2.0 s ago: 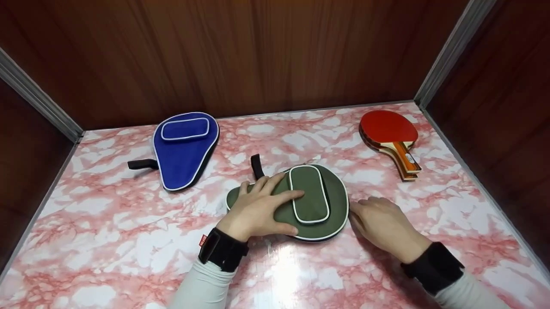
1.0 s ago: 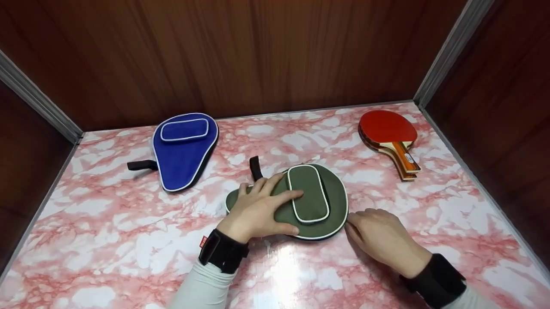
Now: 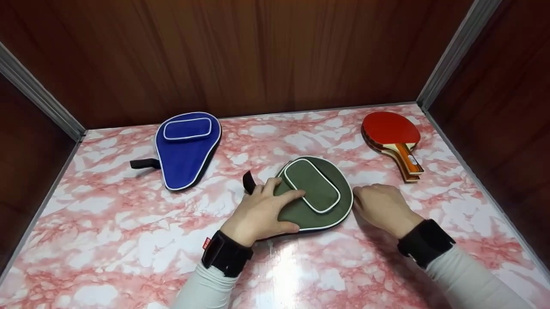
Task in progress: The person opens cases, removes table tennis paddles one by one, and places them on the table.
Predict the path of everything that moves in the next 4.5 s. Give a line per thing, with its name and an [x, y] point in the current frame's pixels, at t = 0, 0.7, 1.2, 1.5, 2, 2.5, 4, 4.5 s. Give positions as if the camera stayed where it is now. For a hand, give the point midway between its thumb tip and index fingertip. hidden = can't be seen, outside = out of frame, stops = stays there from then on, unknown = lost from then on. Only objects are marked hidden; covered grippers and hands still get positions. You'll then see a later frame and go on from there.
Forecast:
right hand: [362, 199] [357, 216] [347, 231] [346, 232] [352, 198] [353, 189] [338, 214] [334, 223]

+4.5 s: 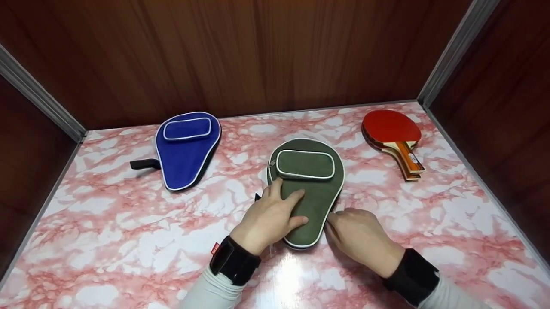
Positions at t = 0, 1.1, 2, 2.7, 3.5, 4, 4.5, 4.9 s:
green paddle case: [305, 189] [307, 188] [293, 188] stops
left hand: [309, 200] [308, 210] [329, 211] stops
right hand: [334, 222] [331, 237] [356, 215] [360, 233] [343, 250] [331, 252] [323, 248] [324, 249]

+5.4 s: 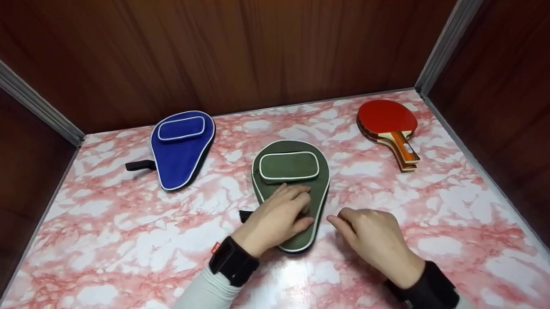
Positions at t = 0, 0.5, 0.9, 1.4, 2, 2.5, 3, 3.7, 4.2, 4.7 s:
green paddle case: [291, 189] [286, 189] [286, 189] [286, 188] [285, 187] [284, 186] [275, 194] [254, 197] [249, 199] [248, 201]
red paddle with purple striped handle: hidden hidden hidden hidden [302, 190] [302, 190] [302, 190] [302, 190] [302, 190] [261, 191]
left hand: [311, 213] [303, 205] [301, 195] [295, 193] [295, 190] [283, 188] [252, 197] [221, 216] [213, 221] [214, 225]
right hand: [342, 222] [339, 206] [333, 183] [327, 190] [327, 193] [327, 193] [326, 190] [323, 184] [318, 187] [288, 220]

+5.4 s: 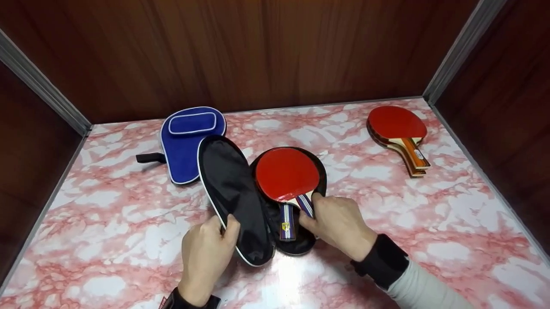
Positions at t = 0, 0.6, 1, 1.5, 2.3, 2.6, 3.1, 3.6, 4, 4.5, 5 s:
red paddle with purple striped handle: [290, 183] [320, 151] [330, 135] [328, 137] [327, 143] stops
red paddle with purple striped handle: [284, 204] [284, 204] [284, 204] [284, 204] [284, 204] [284, 204] [280, 184] stops
right hand: [315, 210] [340, 179] [347, 158] [344, 162] [343, 159] [306, 197] [287, 215] [290, 222] [296, 221] stops

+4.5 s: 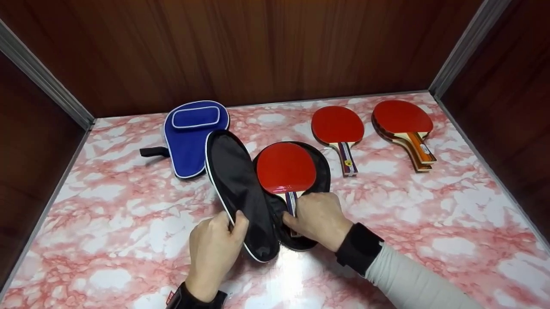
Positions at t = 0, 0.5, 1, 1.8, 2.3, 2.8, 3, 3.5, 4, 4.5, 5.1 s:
green paddle case: [266, 196] [266, 196] [266, 196] [267, 196] [267, 195] [267, 195] [267, 195] [268, 195] [273, 194] [288, 188] [293, 195]
red paddle with purple striped handle: [287, 179] [287, 179] [288, 179] [324, 131] [342, 127] stops
right hand: [301, 214] [303, 213] [306, 213] [338, 166] [355, 154] [353, 156] [353, 156] [353, 156] [358, 154] [350, 158] [344, 174]

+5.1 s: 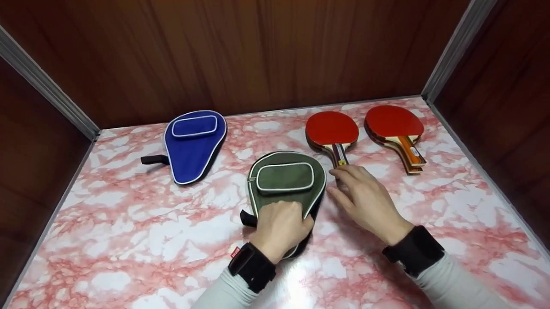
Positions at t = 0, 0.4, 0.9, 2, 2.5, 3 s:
green paddle case: [285, 198] [287, 199] [286, 199] [272, 157] [270, 149] [269, 144]
left hand: [305, 216] [308, 224] [299, 246] [288, 192] [288, 182] [284, 175]
right hand: [334, 177] [331, 181] [324, 193] [315, 205] unknown

